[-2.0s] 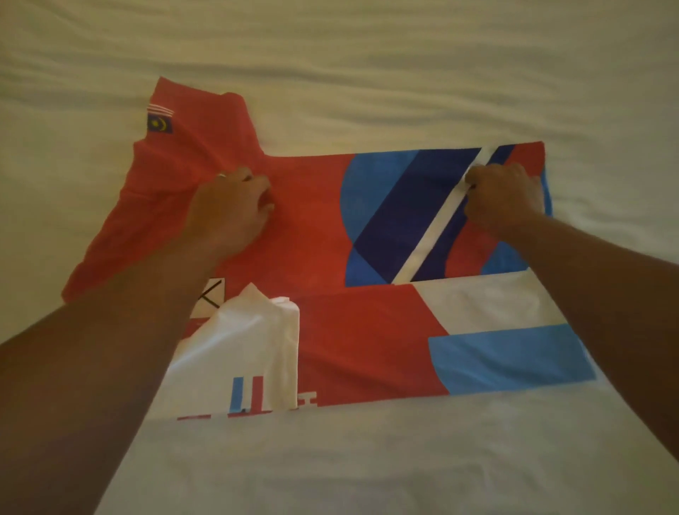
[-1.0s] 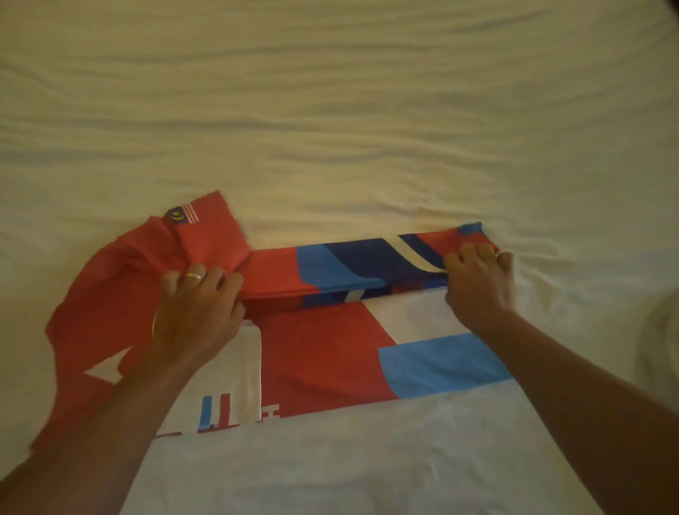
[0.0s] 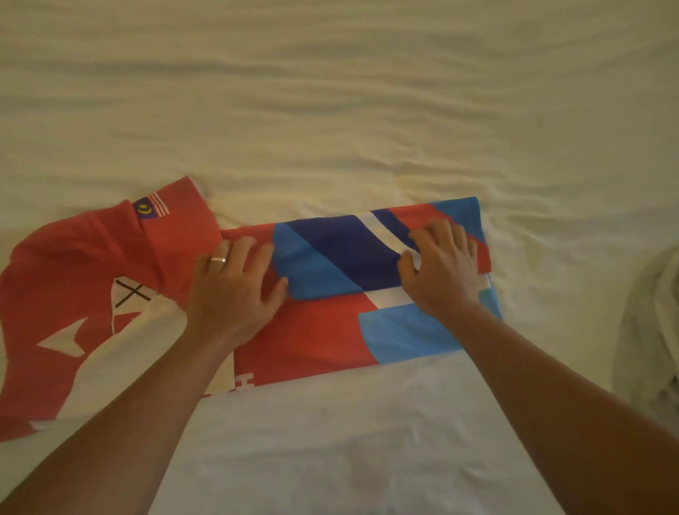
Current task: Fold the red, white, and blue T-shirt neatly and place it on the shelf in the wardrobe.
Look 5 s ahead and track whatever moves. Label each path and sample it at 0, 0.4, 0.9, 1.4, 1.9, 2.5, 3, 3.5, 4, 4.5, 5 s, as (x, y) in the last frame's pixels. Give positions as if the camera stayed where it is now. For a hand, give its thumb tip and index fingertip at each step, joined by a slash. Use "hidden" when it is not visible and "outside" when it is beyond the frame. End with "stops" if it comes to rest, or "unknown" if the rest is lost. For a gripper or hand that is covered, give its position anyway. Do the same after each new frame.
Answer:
red, white and blue T-shirt: (278, 308) (289, 312) (233, 303) (216, 314) (172, 321) (195, 324) (182, 320) (176, 326) (166, 326) (188, 319) (212, 317)
left hand: (280, 278)/(262, 249) (312, 281)/(278, 229) (185, 326)/(147, 294) (118, 362)/(90, 328) (45, 366)/(78, 364) (55, 438)/(53, 456) (17, 280)/(10, 246) (11, 261)/(10, 250) (68, 313)/(64, 266) (76, 326)/(70, 264) (32, 272)/(57, 279)
right hand: (414, 253)/(418, 246) (403, 266)/(423, 224) (270, 233)/(282, 216) (151, 221)/(158, 221) (88, 404)/(110, 392) (174, 370)/(203, 388) (18, 336)/(55, 313) (94, 258)/(105, 250) (44, 376)/(65, 377) (78, 436)/(85, 422) (182, 257)/(178, 266)

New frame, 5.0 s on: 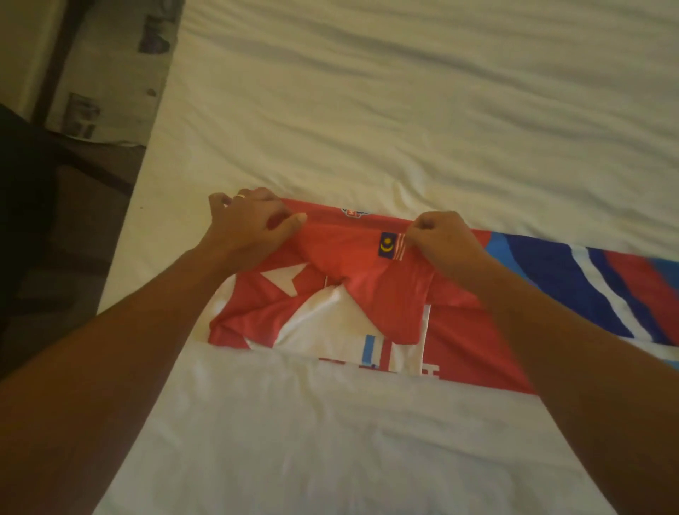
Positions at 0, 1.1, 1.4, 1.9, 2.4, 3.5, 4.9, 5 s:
red, white and blue T-shirt: (435, 303) (473, 304) (444, 307) (456, 304) (484, 311) (348, 303) (347, 287) (344, 288)
left hand: (303, 214)/(292, 223) (365, 270)/(338, 229) (426, 303)/(398, 258) (630, 428)/(621, 384) outside (280, 332)/(280, 329) (297, 241)/(280, 204) (289, 235)/(283, 191)
right hand: (413, 237)/(407, 245) (381, 282)/(389, 243) (458, 272)/(459, 240) outside/(674, 257) outside (304, 211)/(315, 207) (410, 254)/(416, 227) (418, 248)/(421, 215)

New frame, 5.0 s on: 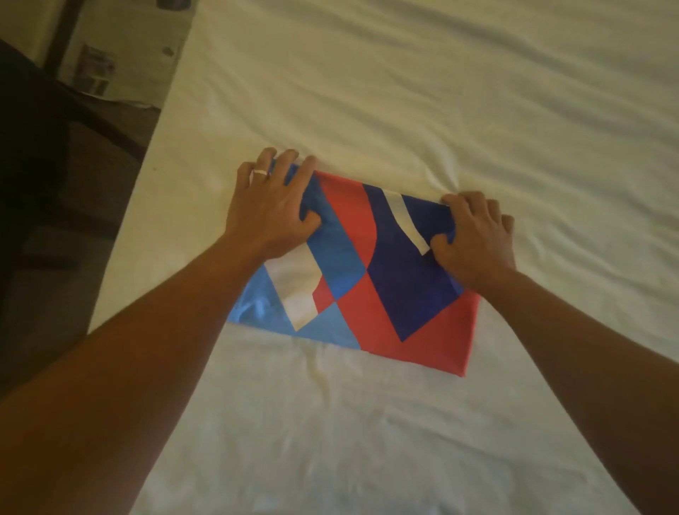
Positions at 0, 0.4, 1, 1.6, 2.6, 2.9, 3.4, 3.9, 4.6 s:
red, white and blue T-shirt: (361, 271) (364, 279) (371, 382) (350, 465) (356, 429) (357, 434) (347, 473) hidden hidden
left hand: (308, 210)/(305, 163) (291, 211)/(280, 208) (215, 443)/(201, 430) (277, 485)/(259, 469) (297, 336)/(294, 324) (243, 392)/(209, 417) (251, 438)/(255, 426) unknown
right hand: (442, 236)/(447, 202) (458, 241)/(473, 246) (515, 456)/(525, 439) (419, 486)/(429, 469) (436, 345)/(435, 328) (460, 413)/(470, 414) (447, 439)/(460, 415) unknown

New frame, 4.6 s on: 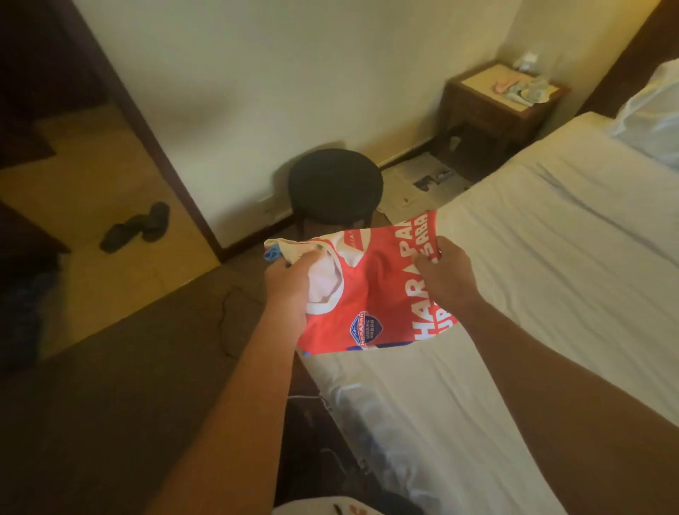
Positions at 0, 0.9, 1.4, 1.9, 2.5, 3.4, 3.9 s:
red, white and blue T-shirt: (366, 287) (147, 265) (7, 203) outside outside outside outside
left hand: (318, 242)/(301, 257) (59, 239)/(57, 248) outside outside outside outside outside
right hand: (413, 245)/(425, 242) (177, 212)/(195, 209) (27, 158)/(54, 158) outside/(6, 121) outside outside outside

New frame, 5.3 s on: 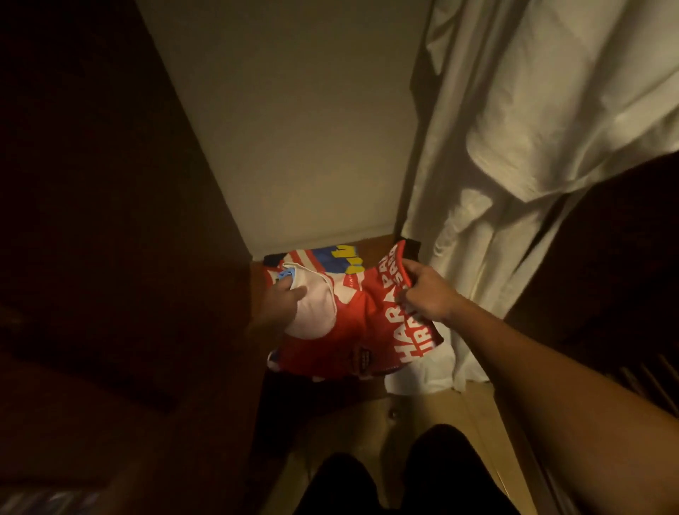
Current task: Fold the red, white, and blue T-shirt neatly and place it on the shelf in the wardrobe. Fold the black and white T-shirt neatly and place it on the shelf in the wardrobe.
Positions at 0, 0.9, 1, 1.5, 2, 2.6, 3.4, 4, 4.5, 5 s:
red, white and blue T-shirt: (355, 319) (321, 269) (317, 261) (315, 278) (318, 276) (315, 277) stops
left hand: (309, 283)/(295, 276) (287, 265)/(283, 255) (282, 257)/(280, 246) (285, 280)/(270, 274) (288, 284)/(270, 268) (308, 298)/(293, 280) (314, 310)/(304, 304) (301, 314)/(289, 306) (272, 451)/(254, 463) outside
right hand: (404, 300)/(393, 266) (355, 260)/(352, 243) (353, 253)/(349, 235) (353, 269)/(358, 263) (355, 276)/(361, 264) (336, 290)/(337, 266) (345, 304)/(342, 292) (333, 310)/(336, 303) (333, 407)/(335, 413) outside

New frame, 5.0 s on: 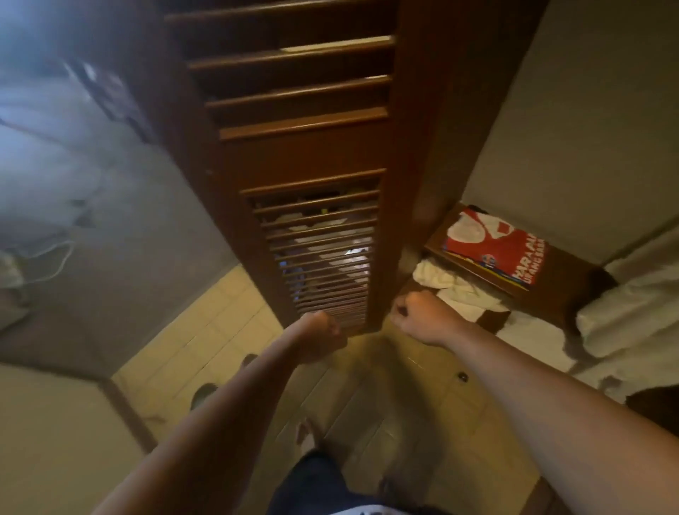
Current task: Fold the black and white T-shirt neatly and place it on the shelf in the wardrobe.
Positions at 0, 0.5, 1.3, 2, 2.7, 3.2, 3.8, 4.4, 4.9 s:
left hand: (341, 338)/(335, 341) (165, 341)/(166, 339) (15, 251)/(19, 259) (2, 185)/(8, 193) outside outside outside outside outside
right hand: (392, 314)/(395, 325) (198, 309)/(206, 313) (48, 223)/(57, 228) (29, 171)/(34, 175) outside outside outside outside outside

